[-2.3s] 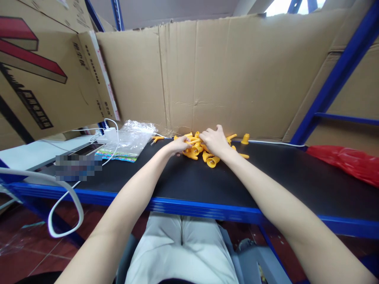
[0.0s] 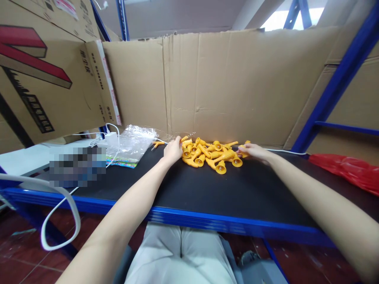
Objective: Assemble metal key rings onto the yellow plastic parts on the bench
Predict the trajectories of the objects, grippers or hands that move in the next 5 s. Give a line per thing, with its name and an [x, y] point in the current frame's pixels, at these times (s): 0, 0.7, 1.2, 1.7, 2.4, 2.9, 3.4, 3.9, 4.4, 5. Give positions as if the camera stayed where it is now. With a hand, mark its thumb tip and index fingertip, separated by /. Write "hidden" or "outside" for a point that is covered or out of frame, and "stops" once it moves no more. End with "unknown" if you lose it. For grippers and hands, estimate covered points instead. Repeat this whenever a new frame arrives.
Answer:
yellow plastic bell cup: [247, 145] [256, 147] [254, 147] stops
yellow plastic handle with metal clapper: [184, 139] [173, 138] [170, 138] [160, 138] [162, 142] stops
yellow plastic handle with metal clapper: hidden hidden hidden hidden hidden hidden hidden hidden [199, 145] [194, 139]
left hand: [181, 144]/[182, 142] [171, 143]/[175, 139] [173, 140]/[172, 139] [165, 144]/[165, 142] [160, 149]/[164, 145] [160, 152]/[161, 146] [182, 145]/[183, 137] [201, 149]/[202, 140] [199, 149]/[198, 143] [195, 147]/[197, 139]
right hand: [238, 149]/[238, 151] [256, 152]/[258, 150] unknown

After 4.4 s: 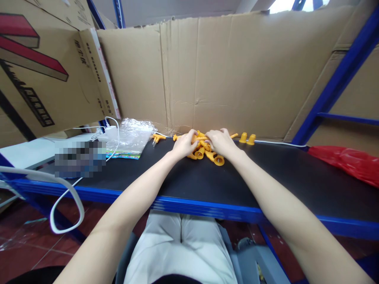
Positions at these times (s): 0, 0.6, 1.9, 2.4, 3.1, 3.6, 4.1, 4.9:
yellow plastic bell cup: hidden hidden [210, 138] [208, 140] [243, 131] [246, 143] [243, 137] [243, 137]
yellow plastic handle with metal clapper: [198, 138] [193, 131] [199, 138] [198, 139] [184, 135] [173, 132] [168, 133] [154, 126]
left hand: [198, 142]/[198, 136] [194, 140]/[196, 131] [193, 143]/[193, 139] [191, 142]/[192, 138] [177, 139]/[181, 135] [174, 139]/[177, 135] [168, 132]/[170, 130] [159, 136]/[160, 130]
right hand: [206, 140]/[207, 140] [207, 141]/[206, 139] [211, 138]/[207, 137] [205, 143]/[205, 140] [240, 134]/[243, 131] [247, 147]/[247, 149] [241, 148]/[240, 146] [242, 147]/[241, 145]

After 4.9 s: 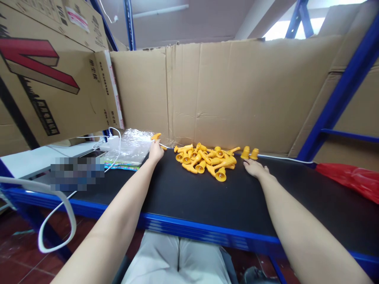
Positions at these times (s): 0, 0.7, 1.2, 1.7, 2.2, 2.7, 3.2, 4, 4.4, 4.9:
yellow plastic handle with metal clapper: [156, 136] [161, 144] [164, 149] [165, 151] [162, 150] [162, 150] [162, 150] [162, 150] [162, 150] hidden
yellow plastic bell cup: hidden hidden hidden hidden hidden hidden [211, 152] [207, 151] [207, 152] [245, 145]
yellow plastic handle with metal clapper: hidden hidden hidden hidden hidden hidden [198, 147] [197, 150] [197, 150] [185, 146]
right hand: [244, 161]/[244, 159] [244, 159]/[243, 160] [227, 150]/[232, 157] [228, 155]/[232, 159] [227, 139]/[228, 143] [224, 135]/[222, 137] [207, 152]/[205, 146] [207, 152]/[205, 150] [206, 153]/[205, 150] [241, 145]/[245, 143]

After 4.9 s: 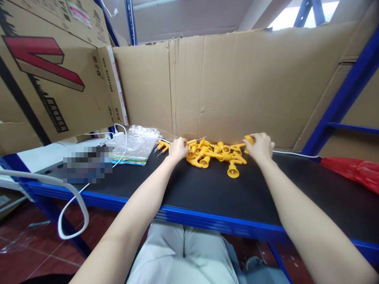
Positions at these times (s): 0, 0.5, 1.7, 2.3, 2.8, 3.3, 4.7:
yellow plastic bell cup: [249, 140] [262, 152] [259, 149] stops
yellow plastic handle with metal clapper: [189, 142] [171, 140] [170, 140] [169, 145] hidden hidden hidden
left hand: [187, 145]/[187, 144] [179, 142]/[176, 140] [172, 150]/[172, 145] [172, 150]/[171, 146] [183, 146]/[184, 141] [186, 149]/[188, 145] [198, 151]/[199, 145]
right hand: [245, 141]/[249, 138] [261, 157]/[267, 154] [254, 158]/[255, 156] [251, 150]/[251, 153] [233, 147]/[236, 148] [236, 153]/[239, 152] [211, 149]/[210, 147]

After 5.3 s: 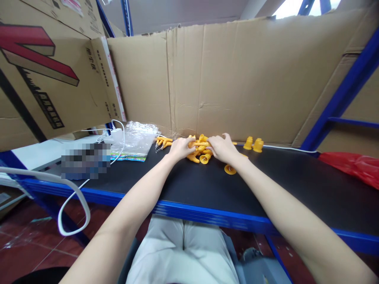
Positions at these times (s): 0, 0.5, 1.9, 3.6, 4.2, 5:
yellow plastic bell cup: [211, 144] [232, 134] [266, 145] stops
yellow plastic handle with metal clapper: [200, 144] [186, 137] hidden [167, 140] [168, 139] hidden
left hand: [194, 148]/[195, 141] [182, 141]/[183, 138] unknown
right hand: [209, 146]/[208, 144] [231, 136]/[232, 132] [259, 154]/[259, 154] [260, 143]/[260, 145] unknown

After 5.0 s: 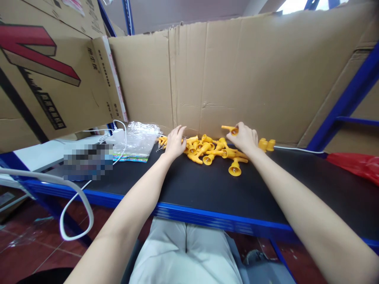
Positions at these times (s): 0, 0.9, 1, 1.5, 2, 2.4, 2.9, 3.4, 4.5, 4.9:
yellow plastic bell cup: [235, 131] [213, 140] [213, 141] [212, 139] [277, 132] [282, 145] [279, 145] [279, 145] [278, 150] [274, 148]
yellow plastic handle with metal clapper: [226, 128] [202, 140] [203, 141] [200, 144] [183, 129] [174, 134] [176, 135] [167, 130] [165, 138] [165, 138]
left hand: [185, 139]/[186, 127] [195, 144]/[196, 137] [196, 145]/[197, 138] [198, 148]/[196, 151] [184, 136]/[184, 138] [173, 131]/[174, 132] [182, 134]/[181, 140] [172, 132]/[172, 132] [168, 149]/[170, 142] [167, 149]/[168, 144]
right hand: [230, 134]/[234, 129] [210, 142]/[208, 138] [210, 143]/[209, 140] [217, 136]/[212, 137] [271, 133]/[276, 132] [276, 145]/[281, 146] [274, 145]/[278, 147] [273, 145]/[278, 146] [275, 152]/[278, 150] [276, 155]/[274, 153]

